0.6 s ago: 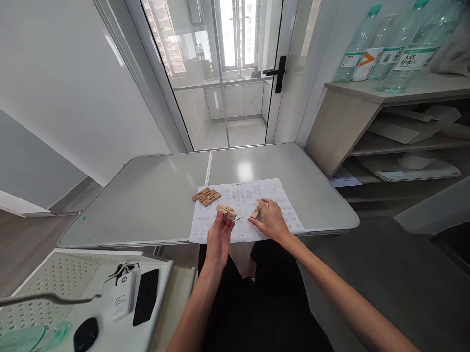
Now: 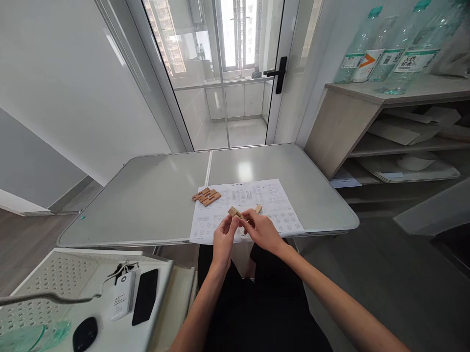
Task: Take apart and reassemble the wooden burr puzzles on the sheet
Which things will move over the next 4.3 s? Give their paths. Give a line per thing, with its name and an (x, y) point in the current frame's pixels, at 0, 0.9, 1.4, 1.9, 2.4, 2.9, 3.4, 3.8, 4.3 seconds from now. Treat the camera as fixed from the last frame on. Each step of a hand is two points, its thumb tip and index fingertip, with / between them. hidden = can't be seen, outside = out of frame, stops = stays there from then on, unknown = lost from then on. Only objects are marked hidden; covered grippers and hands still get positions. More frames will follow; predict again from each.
light wooden notched puzzle piece: (258, 209) (259, 208) (246, 208) (239, 207) (233, 205) (214, 207) stops
light wooden notched puzzle piece: (236, 212) (252, 212) (240, 211) hidden hidden hidden (201, 214) stops
light wooden notched puzzle piece: (234, 215) (247, 213) hidden hidden hidden hidden (196, 216) stops
left hand: (237, 217)/(239, 214) (253, 223)/(253, 205) (249, 217)/(247, 203) (251, 212)/(252, 199) (233, 211)/(237, 209) (213, 213)/(214, 212) (183, 207)/(185, 210) stops
right hand: (239, 220)/(240, 220) (258, 212)/(264, 211) (252, 214)/(247, 211) (255, 211)/(252, 212) stops

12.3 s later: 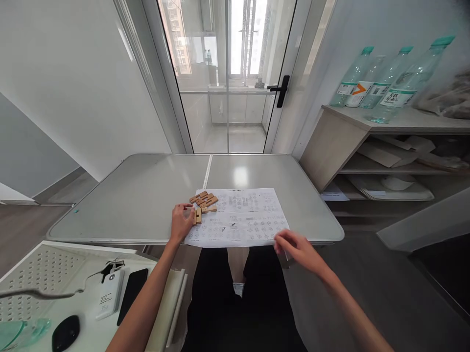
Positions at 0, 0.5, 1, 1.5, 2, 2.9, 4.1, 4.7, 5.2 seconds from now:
light wooden notched puzzle piece: (209, 209) (209, 209) (209, 209) (209, 209) (209, 210) (212, 212) (246, 214) (242, 223) (240, 224)
light wooden notched puzzle piece: (199, 215) (199, 215) (198, 216) (198, 211) (198, 213) (201, 216) (234, 218) stops
light wooden notched puzzle piece: (194, 217) (194, 210) (194, 213) hidden hidden hidden (228, 220) (228, 221) (223, 213)
left hand: (193, 208)/(192, 207) (200, 208)/(197, 204) (195, 207)/(195, 206) (207, 210)/(203, 204) (208, 213)/(203, 210) (209, 215)/(206, 213) (239, 225)/(234, 208) (232, 223)/(229, 214) (222, 214)/(221, 207)
right hand: (278, 238)/(277, 246) (254, 214)/(254, 219) (256, 212)/(255, 216) (257, 212)/(255, 216) (257, 212)/(256, 216) (258, 211)/(256, 215) (252, 219)/(248, 210) (249, 223)/(244, 216) (245, 225)/(245, 221)

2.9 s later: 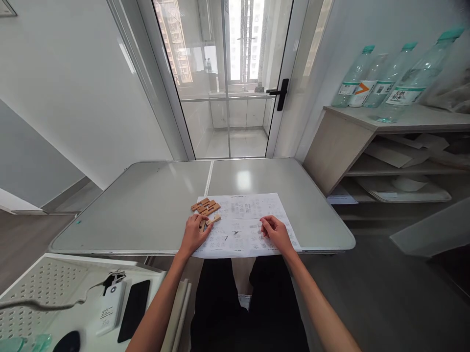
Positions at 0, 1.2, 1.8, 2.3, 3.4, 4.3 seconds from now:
light wooden notched puzzle piece: (215, 220) (250, 222) (246, 231) (244, 233) (238, 224) (239, 223)
light wooden notched puzzle piece: (203, 225) (238, 227) (242, 227) (241, 228) (235, 220) (238, 222)
left hand: (211, 223)/(209, 221) (243, 234)/(237, 216) (235, 232)/(232, 222) (225, 222)/(224, 215) (237, 227)/(234, 211) (242, 231)/(237, 213)
right hand: (262, 219)/(260, 223) (256, 227)/(252, 218) (253, 231)/(248, 223) (250, 234)/(249, 229) (242, 226)/(244, 223) (244, 226)/(245, 222)

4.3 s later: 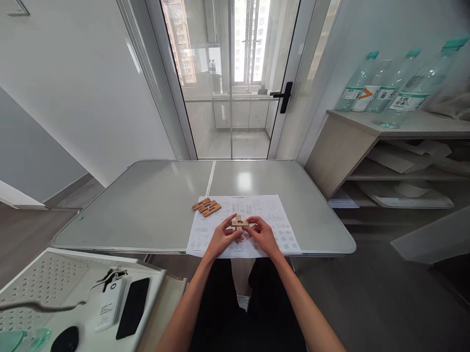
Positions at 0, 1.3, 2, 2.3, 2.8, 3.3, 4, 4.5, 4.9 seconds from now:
light wooden notched puzzle piece: (239, 222) (239, 222) (240, 230) (241, 231) (243, 232) (242, 232) (229, 218) (232, 218) (235, 219)
left hand: (243, 231)/(238, 213) (241, 229)/(240, 216) (239, 225)/(240, 218) (239, 226)/(241, 219) (240, 228)/(241, 221) (248, 241)/(242, 219) (239, 227)/(228, 212) (242, 230)/(231, 213) (243, 231)/(233, 214)

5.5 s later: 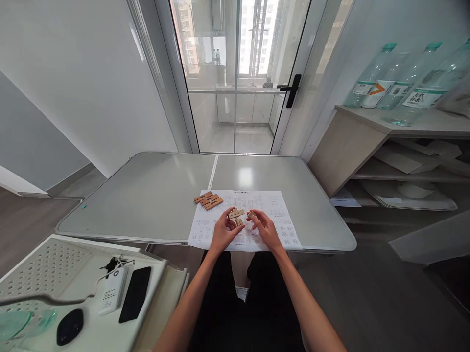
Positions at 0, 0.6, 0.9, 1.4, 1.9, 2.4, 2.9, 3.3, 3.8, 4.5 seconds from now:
light wooden notched puzzle piece: (250, 215) (257, 215) (260, 213) (255, 212) (252, 213) (250, 213) (245, 218) (242, 217) (243, 218) (245, 220)
left hand: (245, 226)/(235, 208) (245, 226)/(235, 208) (245, 226)/(235, 208) (245, 225)/(235, 208) (245, 225)/(235, 208) (244, 225)/(235, 207) (241, 220)/(230, 203) (243, 224)/(236, 207) (244, 227)/(244, 212) (247, 229)/(246, 211)
right hand: (253, 217)/(249, 212) (266, 210)/(252, 214) (266, 210)/(257, 223) (255, 215)/(253, 207) (255, 215)/(250, 215) (252, 217)/(247, 212) (250, 218)/(253, 231) (249, 216)/(253, 232) stops

